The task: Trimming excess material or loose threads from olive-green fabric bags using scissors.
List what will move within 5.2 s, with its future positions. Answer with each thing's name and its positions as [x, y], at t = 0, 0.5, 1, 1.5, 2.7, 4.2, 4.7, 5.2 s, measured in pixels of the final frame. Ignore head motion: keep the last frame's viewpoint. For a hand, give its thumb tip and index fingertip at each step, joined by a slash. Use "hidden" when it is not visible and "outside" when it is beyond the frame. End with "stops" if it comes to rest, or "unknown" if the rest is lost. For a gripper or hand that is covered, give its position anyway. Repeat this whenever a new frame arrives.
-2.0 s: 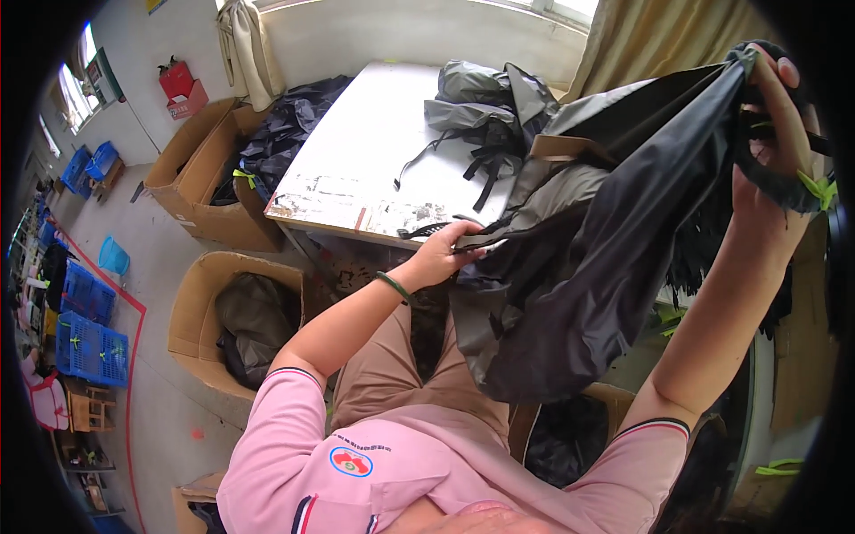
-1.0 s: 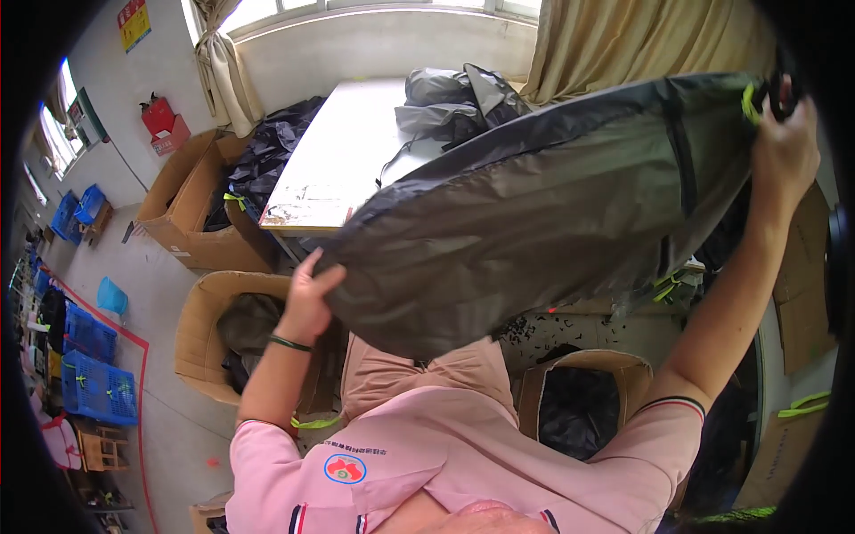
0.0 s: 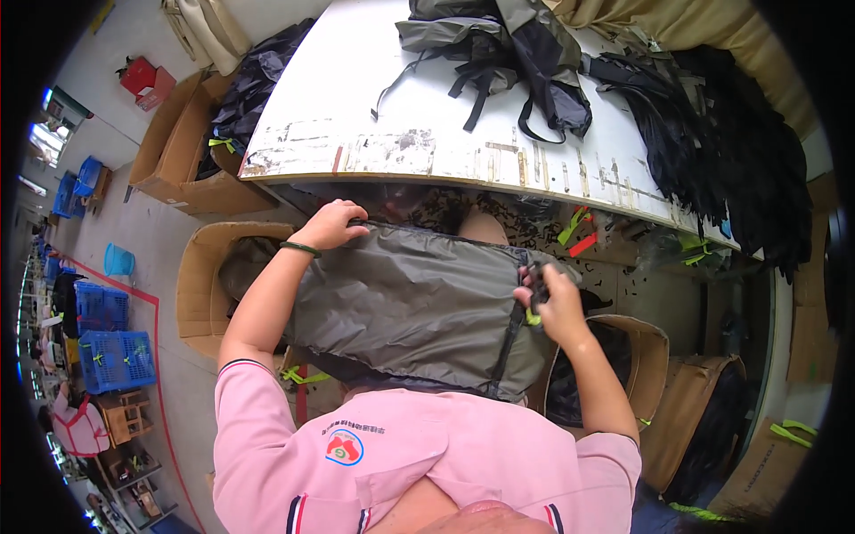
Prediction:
olive-green and black fabric bag: [407, 310] [403, 311] [384, 323] [386, 322] [385, 327] [377, 326] [292, 238] [287, 68]
black scissors with neon ribbon: [537, 284] [521, 292] [420, 248] [417, 251] [412, 262] [411, 247] [325, 19] hidden
left hand: [364, 234]/[362, 219] [356, 251]/[360, 237] [344, 271]/[349, 258] [345, 271]/[350, 258] [349, 276]/[353, 261] [350, 275]/[358, 258] [393, 373]/[392, 351] [142, 200]/[149, 183]
right hand: [520, 297]/[539, 287] [506, 310]/[524, 296] [433, 275]/[450, 246] [429, 278]/[446, 253] [417, 288]/[438, 266] [408, 278]/[431, 248] [286, 89]/[301, 76] unknown

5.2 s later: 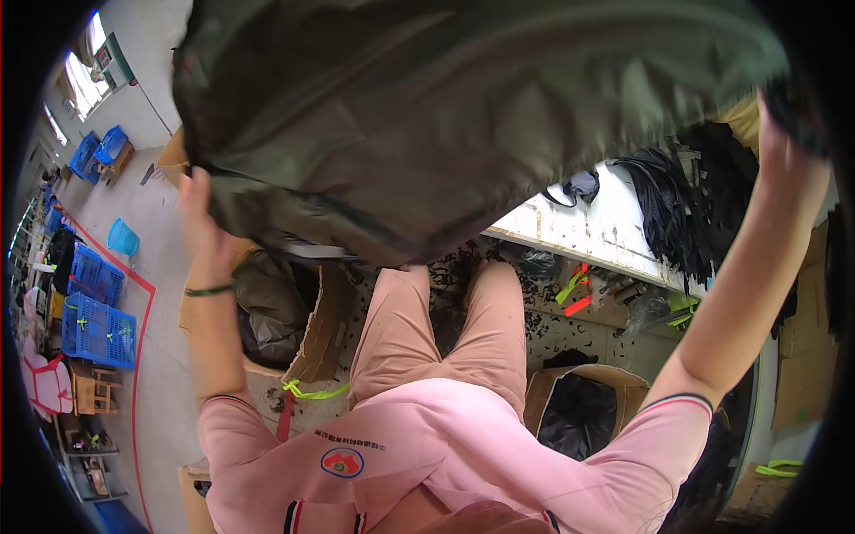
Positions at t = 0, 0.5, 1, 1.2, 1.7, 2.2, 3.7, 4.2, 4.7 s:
olive-green and black fabric bag: [441, 113] [449, 333] [476, 349] [479, 348] [480, 352] [481, 354] [459, 347] stops
black scissors with neon ribbon: [791, 113] [540, 415] [566, 399] [589, 357] [577, 340] [579, 321] [559, 322] [552, 317] [552, 315]
left hand: [228, 163]/[236, 152] [376, 274]/[378, 255] [529, 319]/[544, 309] [528, 324]/[545, 312] [524, 334]/[544, 324] [533, 340]/[553, 330] [494, 321]/[491, 313] stops
right hand: [783, 125]/[783, 105] [527, 410]/[536, 411] [546, 404]/[566, 402] [572, 373]/[597, 364] [579, 360]/[600, 349] [564, 343]/[581, 334] [564, 343]/[584, 327] [560, 338]/[579, 320] [559, 337]/[578, 317]

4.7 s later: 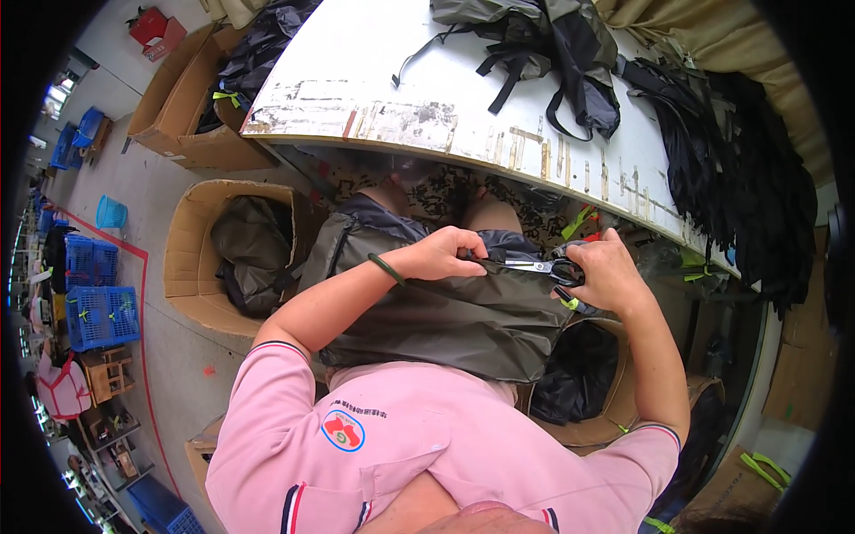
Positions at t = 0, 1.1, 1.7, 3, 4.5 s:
olive-green and black fabric bag: [434, 310] [435, 310] [431, 295] [391, 317] hidden
black scissors with neon ribbon: [550, 268] [537, 265] [568, 270] [381, 243] [588, 139]
olive-green and black fabric bag: [581, 60] [581, 60] [581, 60] [581, 60] [567, 40]
left hand: [482, 275]/[481, 265] [481, 275]/[481, 265] [368, 235]/[362, 221] [338, 259]/[331, 249] [511, 28]/outside
right hand: [559, 296]/[582, 272] [551, 289]/[570, 271] [573, 283]/[581, 272] [393, 271]/[413, 242] [568, 126]/[568, 138]

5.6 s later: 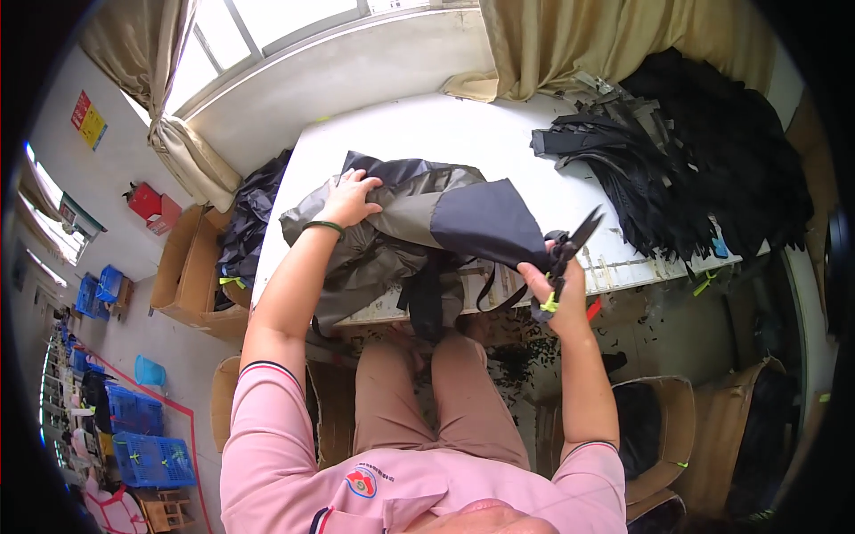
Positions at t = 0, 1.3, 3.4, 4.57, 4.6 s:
black scissors with neon ribbon: [564, 256] [402, 494] [479, 415] [453, 407] [454, 408]
olive-green and black fabric bag: [434, 216] [414, 451] [512, 360] [474, 395] [475, 397]
black fabric scrap: hidden [571, 441] [590, 351] hidden hidden
dark gray fabric pieces: hidden hidden [645, 506] outside outside
left hand: [376, 207]/[379, 184] [354, 391]/[351, 373] [480, 396]/[474, 419] [445, 406]/[460, 404] [446, 407]/[461, 405]
right hand: [520, 268]/[539, 254] [392, 512]/[396, 499] [553, 351]/[551, 355] outside outside

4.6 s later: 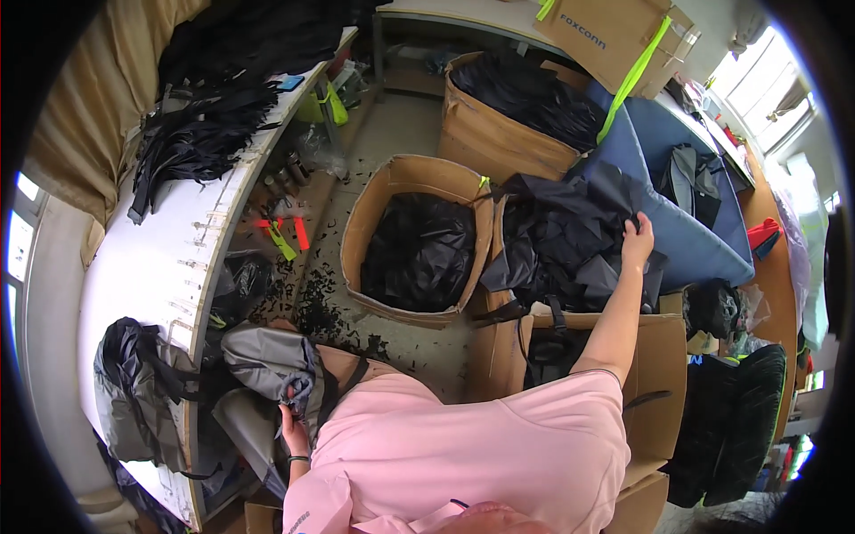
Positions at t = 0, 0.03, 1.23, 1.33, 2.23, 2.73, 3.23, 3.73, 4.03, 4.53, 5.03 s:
black scissors with neon ribbon: [291, 400] [292, 400] [283, 407] [283, 408] [283, 397] [276, 380] [285, 380] [292, 379] [291, 375] [305, 373] [293, 372]
olive-green and black fabric bag: [270, 380] [271, 380] [264, 390] [265, 391] [262, 380] [258, 365] [263, 363] [268, 363] [265, 363] [278, 353] [266, 360]
open cardboard box with neon strap: [417, 240] [417, 240] [417, 240] [417, 240] [405, 225] [383, 158] [498, 111] [663, 212] [667, 272] [649, 255] [663, 311]
dark gray fabric pieces: [577, 234] [577, 239] [574, 248] [572, 245] [516, 258] stops
left hand: [284, 408]/[294, 393] [286, 408]/[295, 393] [276, 411]/[285, 393] [277, 411]/[287, 394] [270, 404]/[284, 388] [281, 396]/[272, 376] [274, 382]/[290, 369] [283, 384]/[298, 371] [281, 381]/[296, 370] [293, 372]/[311, 363] [287, 386]/[295, 373]
right hand: [629, 222]/[638, 215] [630, 232]/[641, 226] [650, 287]/[661, 286] [632, 258]/[646, 250] [395, 220]/[406, 214] [351, 82]/[368, 73] outside unknown

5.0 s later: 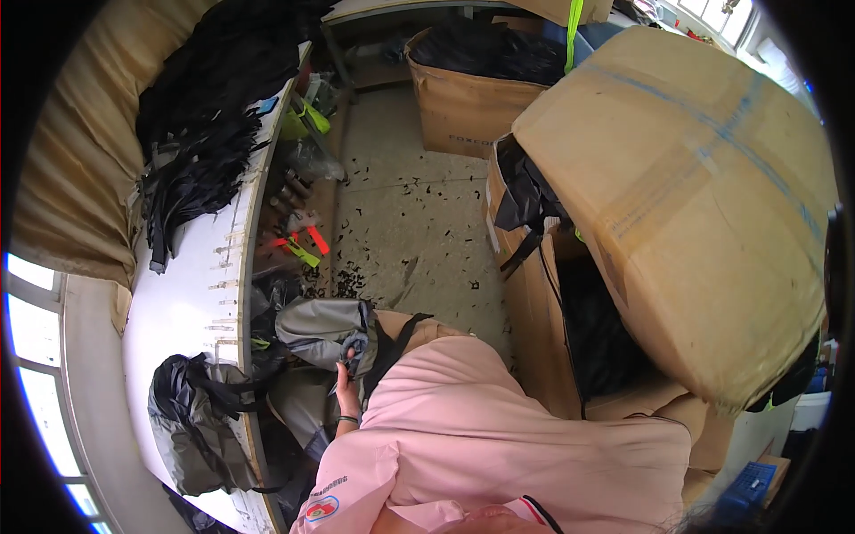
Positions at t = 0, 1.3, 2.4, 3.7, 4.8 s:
black scissors with neon ribbon: [349, 355] [356, 355] [349, 382] [294, 311] [309, 314]
olive-green and black fabric bag: [321, 350] [327, 346] [333, 409] [345, 429] [355, 423]
open cardboard box with neon strap: [681, 214] hidden [333, 196] [324, 216] [324, 216]
left hand: [345, 369]/[350, 356] [347, 359]/[360, 348] [342, 382]/[348, 367] [367, 488]/[366, 490] [354, 457]/[347, 460]

